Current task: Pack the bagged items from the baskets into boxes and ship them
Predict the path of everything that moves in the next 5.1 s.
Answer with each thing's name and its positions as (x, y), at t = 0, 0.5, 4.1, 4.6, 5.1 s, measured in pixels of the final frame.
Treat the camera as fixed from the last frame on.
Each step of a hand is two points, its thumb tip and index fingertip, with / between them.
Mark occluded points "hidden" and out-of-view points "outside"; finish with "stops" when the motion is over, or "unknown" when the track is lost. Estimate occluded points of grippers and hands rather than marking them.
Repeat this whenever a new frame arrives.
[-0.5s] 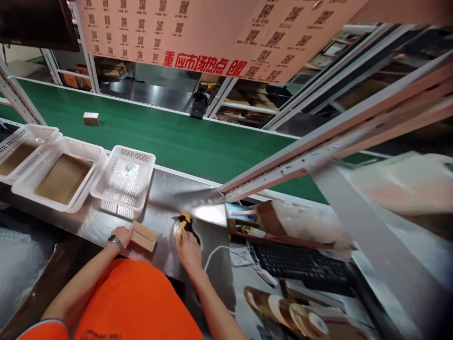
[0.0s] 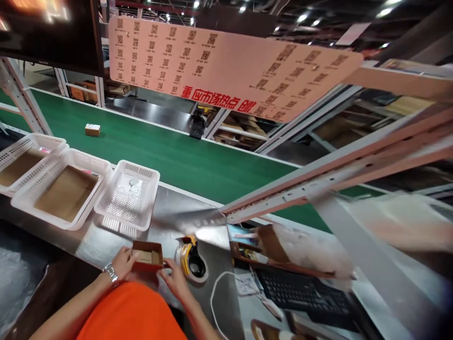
item in clear plastic bag: (129, 200) (133, 222) (163, 243) (156, 253) (148, 262)
left hand: (137, 253)/(136, 255) (126, 228)/(131, 232) (165, 266)/(156, 257) unknown
right hand: (158, 270)/(157, 264) (146, 221)/(143, 219) unknown

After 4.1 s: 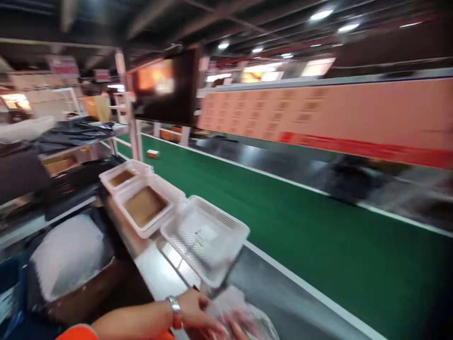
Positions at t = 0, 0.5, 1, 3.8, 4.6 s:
item in clear plastic bag: (232, 310) (218, 317) (205, 323) (201, 310) (187, 302)

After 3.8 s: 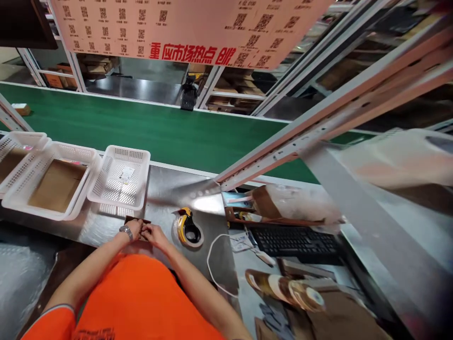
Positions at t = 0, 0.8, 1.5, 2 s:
item in clear plastic bag: (143, 230) (134, 232) hidden hidden
left hand: (139, 234)/(142, 226) (131, 241)/(129, 229) (133, 233)/(124, 224) unknown
right hand: (143, 234)/(141, 234) (138, 238)/(132, 232) (142, 235)/(137, 218) (141, 237)/(137, 228)

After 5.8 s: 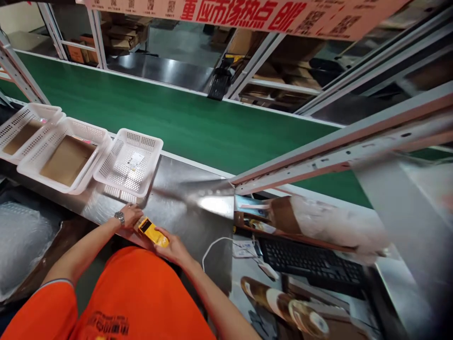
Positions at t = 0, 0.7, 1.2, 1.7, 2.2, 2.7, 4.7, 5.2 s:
small cardboard box: (137, 225) (144, 227) (128, 223) (120, 222) (127, 220) (130, 212) hidden hidden
yellow tape dispenser: (159, 236) (173, 246) (151, 232) (146, 228) (142, 224) (183, 209) (190, 210) (190, 210)
white shipping label: (135, 161) (135, 161) (135, 161) (135, 161) (135, 161) (135, 161) (142, 173) (155, 216)
left hand: (132, 232)/(143, 219) (152, 246)/(161, 229) (129, 234)/(135, 213) (116, 226)/(125, 207) (120, 225)/(128, 211) (125, 222)/(133, 206) (168, 195)/(171, 187) (158, 224)/(150, 228)

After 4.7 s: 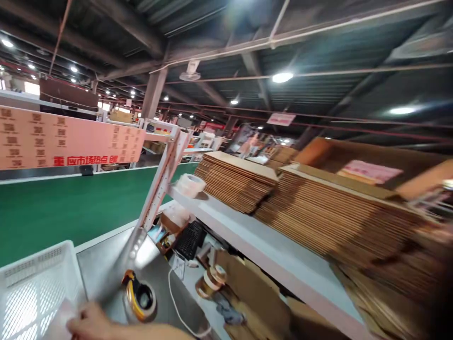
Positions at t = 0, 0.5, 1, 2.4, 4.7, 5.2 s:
white shipping label: (61, 321) outside outside outside outside outside
left hand: (111, 307)/(108, 292) outside outside outside unknown
right hand: (64, 330)/(71, 339) outside outside outside outside outside

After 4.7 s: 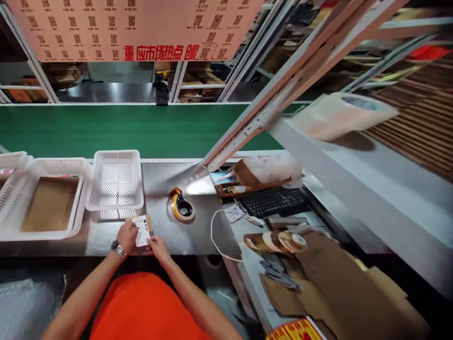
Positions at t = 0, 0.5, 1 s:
small cardboard box: (147, 230) (146, 225) (146, 219)
white shipping label: (142, 230) (143, 227) (145, 219)
right hand: (143, 238)/(148, 243) (144, 234)/(146, 238) (156, 225)/(153, 227)

